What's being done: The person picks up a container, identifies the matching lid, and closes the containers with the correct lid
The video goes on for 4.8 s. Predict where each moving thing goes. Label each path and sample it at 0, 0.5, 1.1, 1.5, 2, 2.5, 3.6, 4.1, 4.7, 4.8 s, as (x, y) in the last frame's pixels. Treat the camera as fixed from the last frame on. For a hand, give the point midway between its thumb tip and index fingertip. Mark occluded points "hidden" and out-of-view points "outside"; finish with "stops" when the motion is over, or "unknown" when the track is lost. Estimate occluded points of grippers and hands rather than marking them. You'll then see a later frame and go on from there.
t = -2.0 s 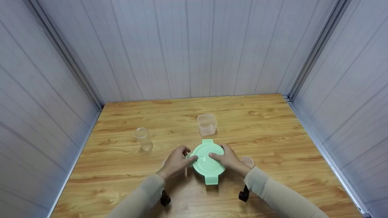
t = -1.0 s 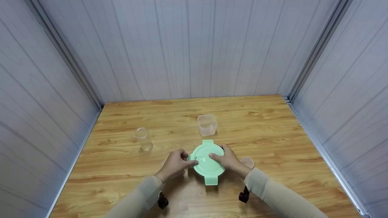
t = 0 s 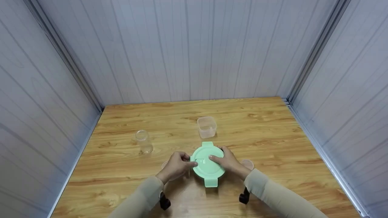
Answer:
left hand: (193, 162) (193, 161) (193, 161) (193, 159) (194, 159) (195, 153) (195, 146) (193, 154) (196, 157) (196, 157)
right hand: (211, 151) (211, 151) (212, 149) (211, 146) (213, 149) (218, 151) (221, 148) (214, 141) (212, 145) (212, 145)

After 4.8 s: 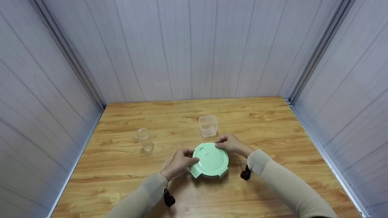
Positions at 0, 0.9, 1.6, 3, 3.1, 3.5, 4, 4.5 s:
right hand: (214, 144) (221, 148) (225, 151) (225, 155) stops

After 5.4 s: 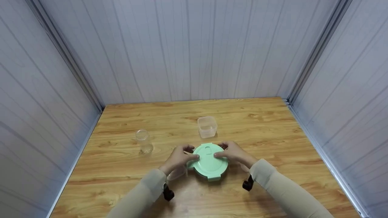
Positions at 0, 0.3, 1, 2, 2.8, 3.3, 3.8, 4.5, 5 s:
right hand: (213, 149) (211, 149) (211, 149) (214, 150) (214, 151) (216, 150) (221, 153) stops

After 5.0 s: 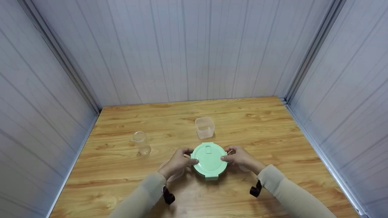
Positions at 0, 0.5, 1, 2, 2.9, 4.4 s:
round container with mint green lid: (209, 159) (215, 152) (222, 145) (233, 139) (239, 137) (239, 137)
left hand: (196, 156) (201, 147) (209, 142) (219, 137) (225, 136) (217, 139)
right hand: (220, 155) (225, 147) (232, 140) (245, 132) (249, 130) (250, 129)

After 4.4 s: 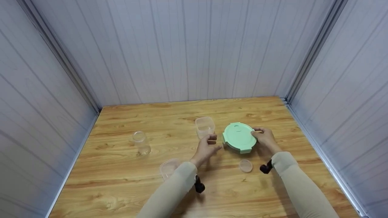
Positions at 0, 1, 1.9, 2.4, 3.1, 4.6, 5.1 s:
left hand: (217, 140) (202, 134) (197, 126) (198, 126) (199, 125) (196, 129) (196, 131)

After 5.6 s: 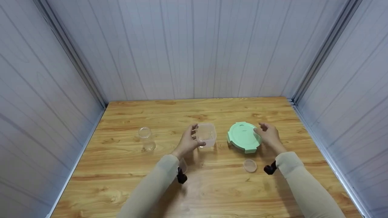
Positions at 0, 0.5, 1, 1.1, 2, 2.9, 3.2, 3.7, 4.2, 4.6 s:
clear square plastic container: (206, 136) (205, 138) (204, 142) (205, 143) (209, 151) (211, 158) stops
left hand: (200, 132) (198, 136) (198, 140) (198, 141) (203, 149) (205, 155) (205, 157) (205, 159) (200, 158) (191, 155)
right hand: (255, 124) (248, 122) (236, 126) (234, 127) (219, 142) (216, 154) (215, 156) stops

